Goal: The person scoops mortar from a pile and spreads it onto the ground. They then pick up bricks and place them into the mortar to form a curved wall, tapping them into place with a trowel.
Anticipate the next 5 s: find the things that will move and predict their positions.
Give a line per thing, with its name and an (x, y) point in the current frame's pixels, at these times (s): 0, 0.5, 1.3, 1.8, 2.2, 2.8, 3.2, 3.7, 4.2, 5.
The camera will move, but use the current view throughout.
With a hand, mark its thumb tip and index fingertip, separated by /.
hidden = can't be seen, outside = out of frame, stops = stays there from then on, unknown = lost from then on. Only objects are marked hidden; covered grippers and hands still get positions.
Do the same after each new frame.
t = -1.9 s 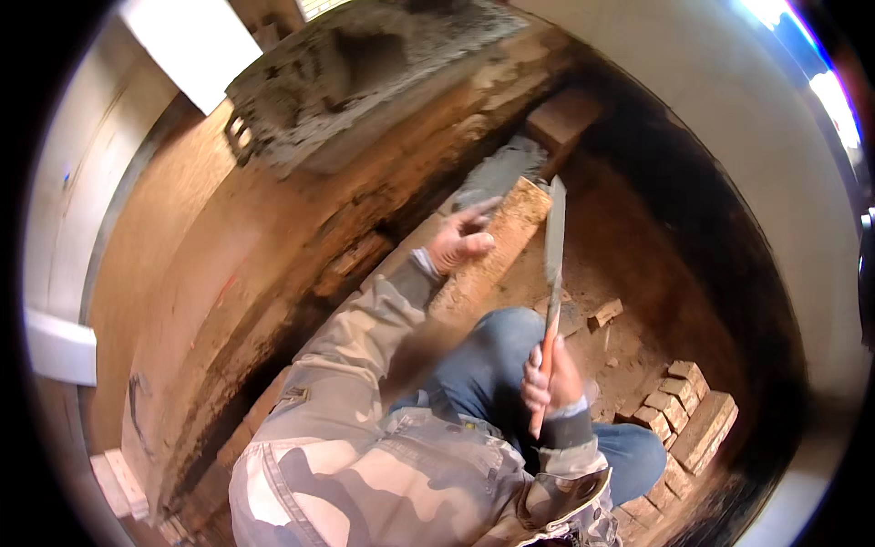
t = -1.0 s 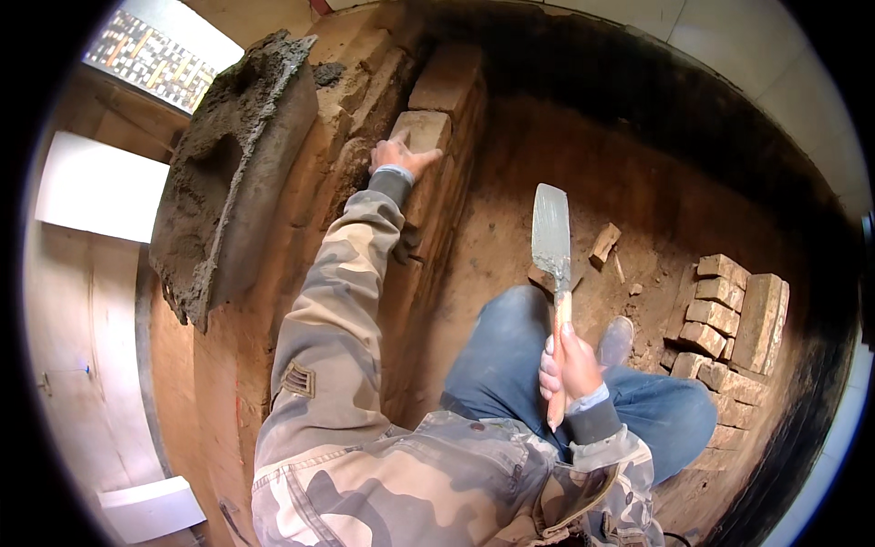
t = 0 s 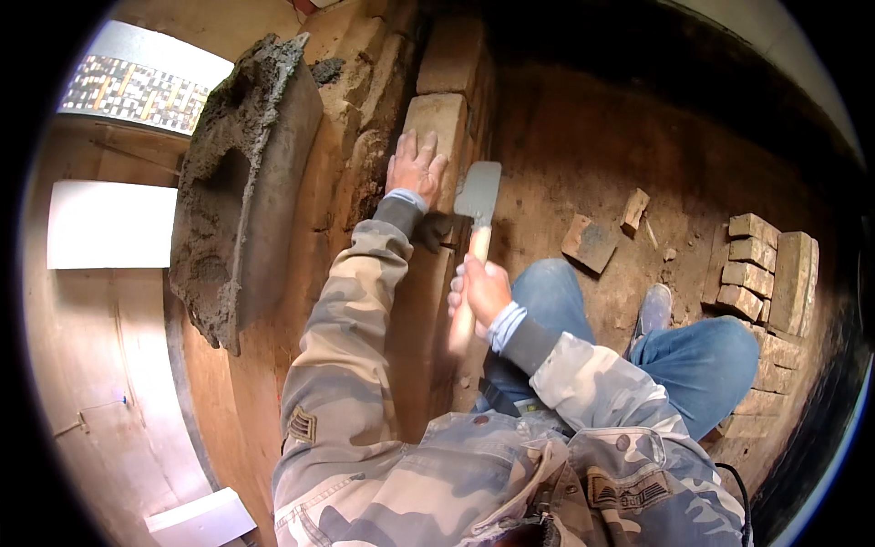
trowel with wooden handle: (480, 232) (499, 152) (486, 225) (241, 133) (264, 222) (267, 264) (375, 384) (469, 352) (497, 341) (477, 333)
left hand: (443, 160)/(432, 134) (451, 160)/(440, 135) (256, 447)/(247, 433) (288, 430)/(262, 422) (292, 429)/(262, 413) (290, 429)/(261, 414) (284, 425)/(254, 412) stops
right hand: (467, 254)/(463, 270) (491, 164)/(487, 180) (498, 313)/(498, 306) (273, 84)/(302, 57) (275, 225)/(300, 201) (271, 276)/(304, 305) (391, 463)/(407, 486) (460, 400)/(468, 410) (495, 402)/(503, 409) (512, 360)/(552, 354)

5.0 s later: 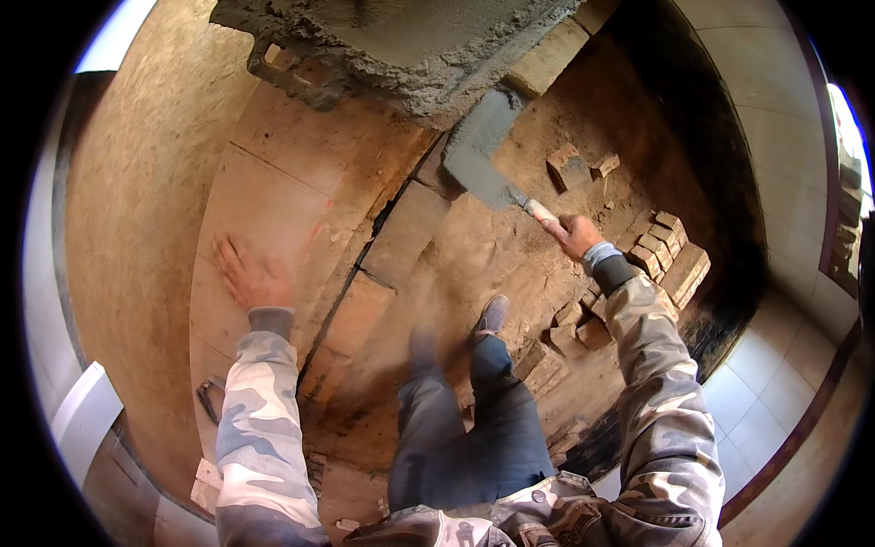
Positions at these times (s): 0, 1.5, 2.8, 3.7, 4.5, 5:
trowel with wooden handle: (509, 194) (528, 137) hidden (536, 362) (511, 349) (505, 307)
greyish-tan clay brick: hidden hidden (670, 306) (675, 306) (495, 126) (486, 124)
left hand: (271, 250)/(232, 231) (270, 254)/(232, 234) (643, 310)/(653, 293) (659, 300)/(640, 291) (488, 156)/(465, 100) (492, 145)/(460, 90)
right hand: (543, 224)/(559, 232) (519, 143)/(507, 152) (544, 377)/(539, 378) (529, 364)/(529, 371) (502, 371)/(503, 379) (495, 339)/(492, 345)

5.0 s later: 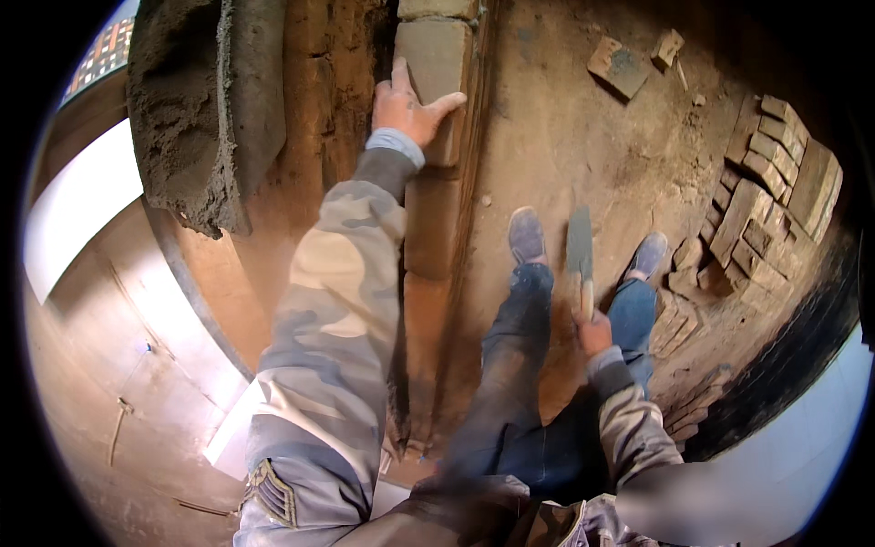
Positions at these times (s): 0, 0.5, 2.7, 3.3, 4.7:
trowel with wooden handle: (584, 271) (530, 240) outside (210, 96) (483, 345)
greyish-tan clay brick: (433, 85) (433, 93) (410, 129) stops
left hand: (462, 100)/(396, 62) (435, 138)/(416, 78) (297, 278)/(269, 278) (299, 277)/(267, 276) (289, 275)/(263, 275)
right hand: (573, 313)/(572, 319) (526, 282)/(524, 295) outside (213, 98)/(257, 73) (478, 400)/(497, 405)

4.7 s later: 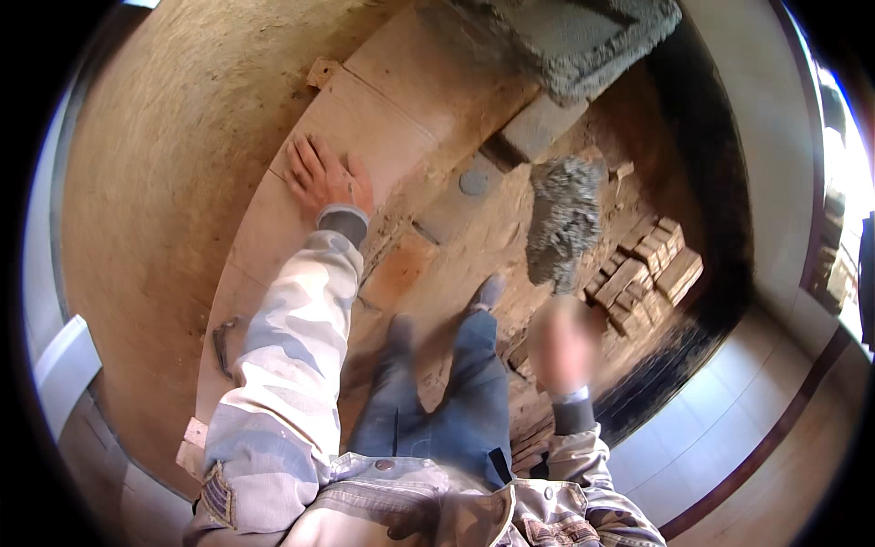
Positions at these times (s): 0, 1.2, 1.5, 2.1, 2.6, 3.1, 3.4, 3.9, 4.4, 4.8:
trowel with wooden handle: (565, 273) (503, 242) (540, 194) (478, 255) (465, 255) (454, 246) (432, 257) (484, 236) (494, 374) (528, 384)
left hand: (350, 154)/(314, 134) (344, 152)/(309, 134) (347, 153)/(311, 134) (344, 149)/(309, 132) (341, 149)/(306, 131) (315, 139)/(286, 120) (316, 129)/(292, 115) (288, 122)/(270, 105) (489, 283)/(498, 270) (576, 327)/(598, 319)
right hand: (551, 317)/(544, 332) (538, 279)/(544, 275) (561, 237)/(568, 235) (502, 300)/(507, 285) (472, 307)/(477, 303) (452, 275)/(434, 291) (434, 278)/(423, 282) (481, 266)/(468, 278) (486, 398)/(473, 412) (513, 404)/(504, 410)

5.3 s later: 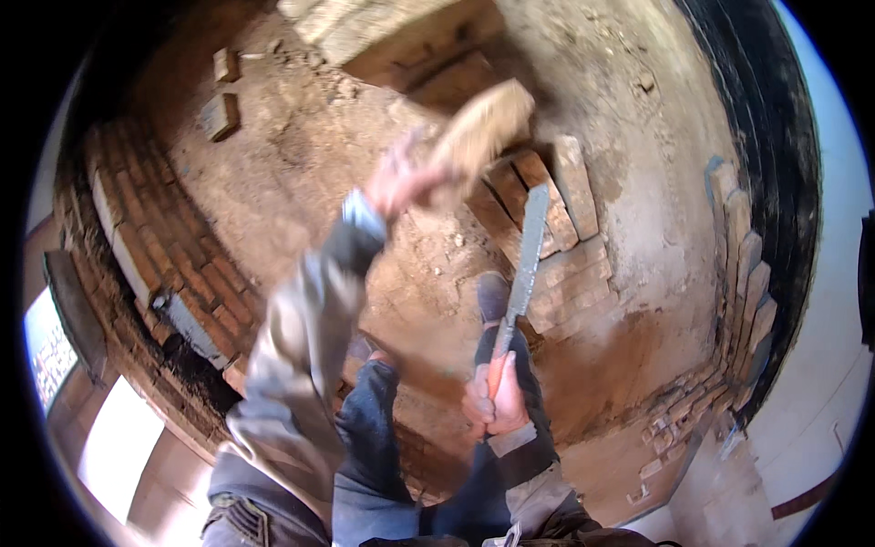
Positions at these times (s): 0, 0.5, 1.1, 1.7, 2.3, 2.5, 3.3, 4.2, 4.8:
trowel with wooden handle: (514, 304) (345, 340) (346, 419) (354, 417) (301, 402) (292, 401) (261, 377) (159, 327) (109, 303)
orange clay brick: (474, 139) (258, 439) (173, 393) (165, 340) (170, 335) (178, 331) stops
left hand: (445, 181)/(426, 133) (264, 443)/(299, 388) (197, 387)/(180, 372) (187, 323)/(168, 327) (201, 347)/(184, 346) (208, 345)/(209, 346) (202, 346)/(205, 340) (207, 343)/(206, 337) (197, 367)/(200, 363)
right hand: (512, 354)/(487, 394) (372, 382)/(383, 435) (372, 454)/(392, 489) (373, 455)/(388, 488) (318, 437)/(333, 462) (308, 433)/(322, 456) (272, 411)/(284, 421) (178, 363)/(188, 367) (133, 345)/(144, 345)

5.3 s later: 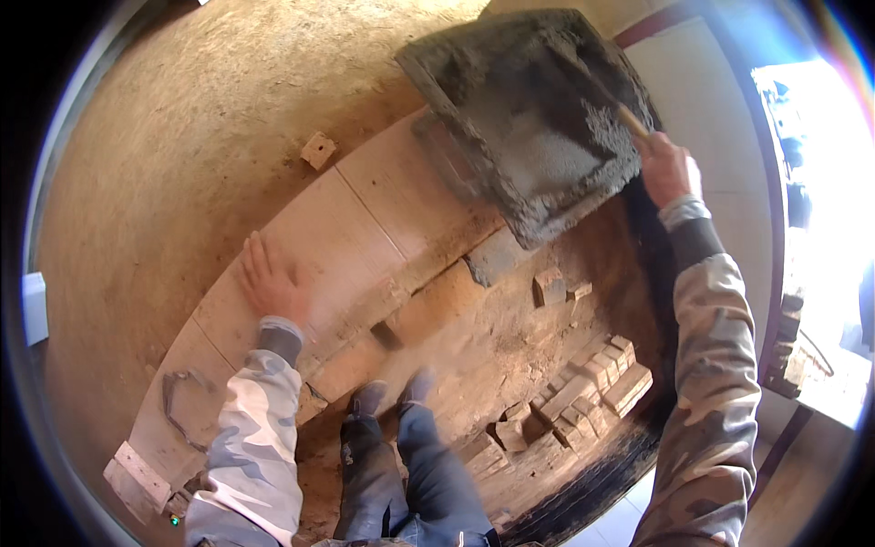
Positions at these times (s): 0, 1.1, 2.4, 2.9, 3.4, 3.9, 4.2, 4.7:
trowel with wooden handle: (604, 96) (523, 134) (367, 400) (350, 409) (391, 402) (407, 393) (357, 419) (331, 436)
left hand: (299, 263)/(268, 235) (304, 270)/(270, 237) (301, 245)/(266, 215) (306, 241)/(269, 210) (303, 246)/(266, 217) (305, 245)/(268, 217) (305, 238)/(270, 210) (299, 240)/(265, 211)
right hand: (639, 147)/(651, 155) (558, 167)/(567, 205) (348, 426)/(346, 433) (327, 453)/(339, 446) (430, 435)/(435, 426) (422, 440)/(430, 429) (376, 466)/(380, 454) (320, 454)/(303, 460)

